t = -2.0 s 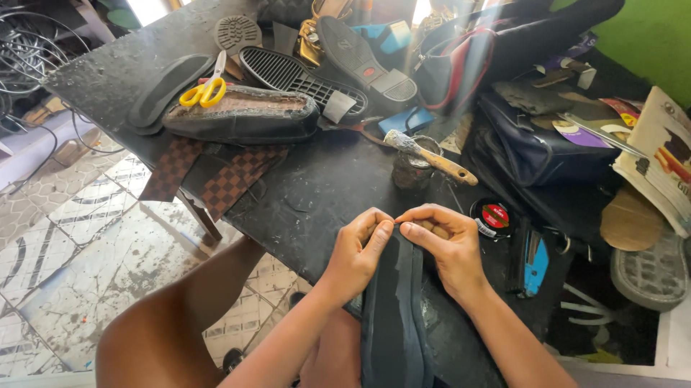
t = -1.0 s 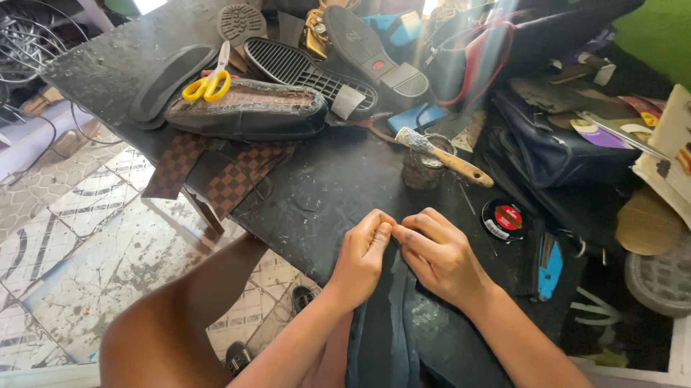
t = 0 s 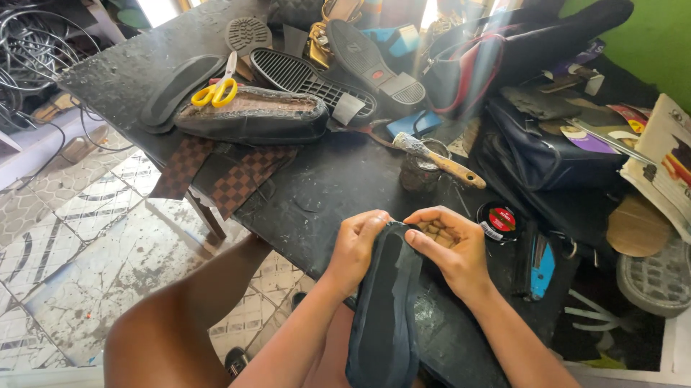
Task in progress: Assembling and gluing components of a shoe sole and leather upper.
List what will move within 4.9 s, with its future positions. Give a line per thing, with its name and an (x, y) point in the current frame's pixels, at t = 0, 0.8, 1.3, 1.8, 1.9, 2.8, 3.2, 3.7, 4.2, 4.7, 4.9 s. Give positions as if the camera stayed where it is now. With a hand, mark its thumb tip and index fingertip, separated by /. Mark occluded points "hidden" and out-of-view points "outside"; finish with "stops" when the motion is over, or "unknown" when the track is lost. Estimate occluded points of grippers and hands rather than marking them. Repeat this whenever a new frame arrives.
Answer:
left hand: (382, 216)/(395, 234) (396, 222)/(394, 231) (394, 221)/(392, 232) (391, 222)/(390, 234) (390, 221)/(390, 235) (385, 219)/(390, 235) (381, 216)/(386, 232) (397, 223)/(398, 229) stops
right hand: (411, 235)/(409, 220) (408, 224)/(410, 222) (414, 241)/(402, 224) (406, 237)/(405, 224) (405, 236)/(403, 224) (399, 242)/(394, 229) (409, 240)/(410, 226) stops

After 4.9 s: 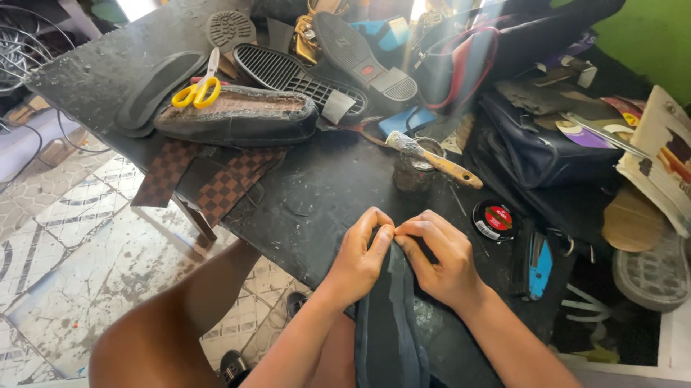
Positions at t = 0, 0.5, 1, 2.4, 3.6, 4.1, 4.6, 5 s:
black leather-edged insole: (390, 318) (399, 320) (397, 312) (408, 313) (400, 309) stops
left hand: (389, 228)/(390, 234) (390, 224)/(390, 229) (376, 215)/(395, 232) (387, 222)/(390, 241) (398, 230)/(395, 235) stops
right hand: (399, 236)/(401, 230) (404, 241)/(406, 228) (411, 238)/(414, 224) (414, 236)/(415, 220) (411, 232)/(410, 228) (405, 239)/(401, 228) (404, 237)/(406, 223) (407, 233)/(407, 226)

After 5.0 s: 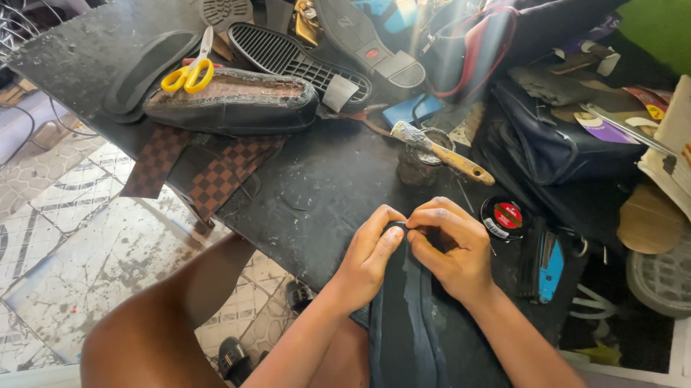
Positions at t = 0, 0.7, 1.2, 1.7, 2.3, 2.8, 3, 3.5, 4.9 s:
black leather-edged insole: (404, 313) (402, 310) (400, 314) (405, 319) (417, 321) (401, 321) (401, 323) (404, 322) (360, 283)
wooden-handled glue brush: (443, 153) (443, 153) (443, 153) (443, 153) (443, 153) (443, 153) (443, 153) (443, 153) (440, 137)
left hand: (399, 229)/(404, 228) (397, 225)/(403, 226) (395, 227)/(400, 229) (399, 228)/(401, 232) (400, 229)/(404, 230) (405, 232)/(408, 232) (405, 233)/(408, 235) (406, 238)/(410, 233) (397, 169)/(388, 152)
right hand: (411, 233)/(410, 226) (407, 237)/(414, 217) (405, 238)/(404, 225) (418, 227)/(418, 226) (423, 221)/(418, 225) (425, 223)/(420, 221) (419, 234)/(419, 230) (420, 225)/(424, 227) (446, 146)/(457, 139)

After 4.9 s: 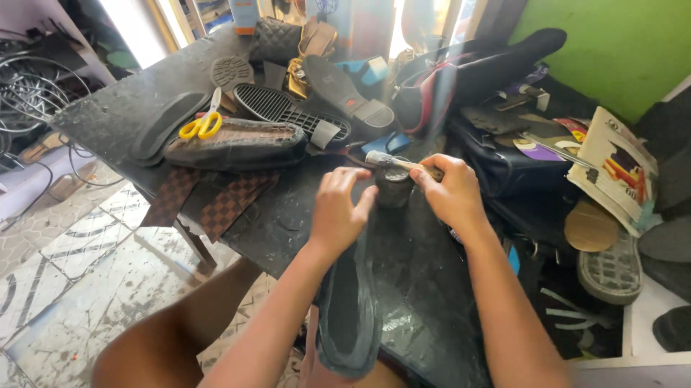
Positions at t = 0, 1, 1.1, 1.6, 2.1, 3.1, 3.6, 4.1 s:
wooden-handled glue brush: (408, 165) (444, 151) (467, 149) (407, 160) (460, 151) (451, 162) (445, 168) (433, 187)
round glue jar lid: (395, 174) (390, 157) (390, 154) (389, 153) (391, 155) (393, 178) stops
left hand: (373, 190)/(366, 177) (381, 150)/(377, 155) (378, 148)/(375, 154) (379, 148)/(377, 152) (384, 150)/(380, 154) (383, 169)/(375, 158) (363, 241)/(347, 217) (369, 264)/(334, 213)
right hand: (412, 172)/(422, 167) (449, 157)/(455, 150) (468, 150)/(479, 145) (397, 163)/(406, 166) (472, 136)/(470, 140) (626, 153)/(611, 151) (475, 170)/(460, 165) (457, 189)/(446, 179)

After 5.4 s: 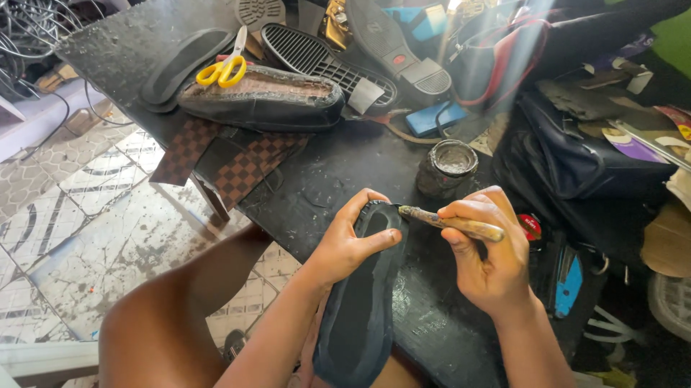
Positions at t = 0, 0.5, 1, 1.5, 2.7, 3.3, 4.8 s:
black leather-edged insole: (360, 291) (360, 294) (361, 299) (361, 296) (358, 296) (370, 300) (369, 307)
wooden-handled glue brush: (448, 222) (439, 214) (435, 207) (463, 215) (439, 217) (496, 200) (433, 224)
left hand: (399, 236)/(391, 210) (399, 244)/(396, 217) (403, 251)/(403, 222) (396, 241)/(395, 219) (390, 241)/(391, 220) (389, 219)/(392, 217) (382, 211)/(387, 219)
right hand: (438, 228)/(448, 215) (426, 215)/(439, 212) (431, 205)/(438, 199) (461, 221)/(472, 203) (439, 225)/(446, 206) (530, 190)/(506, 193) (417, 207)/(437, 214)

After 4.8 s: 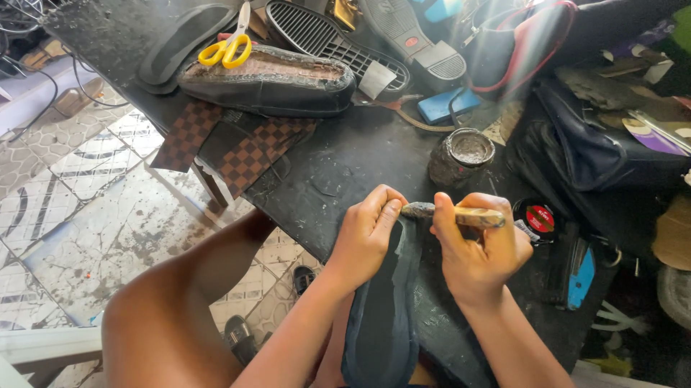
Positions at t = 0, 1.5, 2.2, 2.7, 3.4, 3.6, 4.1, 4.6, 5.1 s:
black leather-edged insole: (383, 299) (387, 298) (386, 295) (386, 297) (386, 299) (386, 299) (383, 300) (387, 297) (403, 292)
wooden-handled glue brush: (453, 214) (434, 226) (464, 215) (473, 220) (459, 193) (451, 190) (441, 192) (462, 193) (586, 141)
left hand: (397, 199)/(401, 208) (385, 193)/(394, 206) (383, 194)/(393, 207) (384, 194)/(396, 202) (385, 197)/(394, 192) (387, 197)/(397, 192) (385, 197)/(391, 186) (385, 196)/(390, 186) (373, 188)/(381, 186)
right hand: (436, 197)/(458, 204) (421, 210)/(443, 213) (447, 206)/(464, 209) (467, 203)/(479, 209) (460, 169)/(462, 173) (451, 167)/(455, 171) (444, 168)/(448, 171) (469, 168)/(470, 174) (585, 154)/(604, 134)

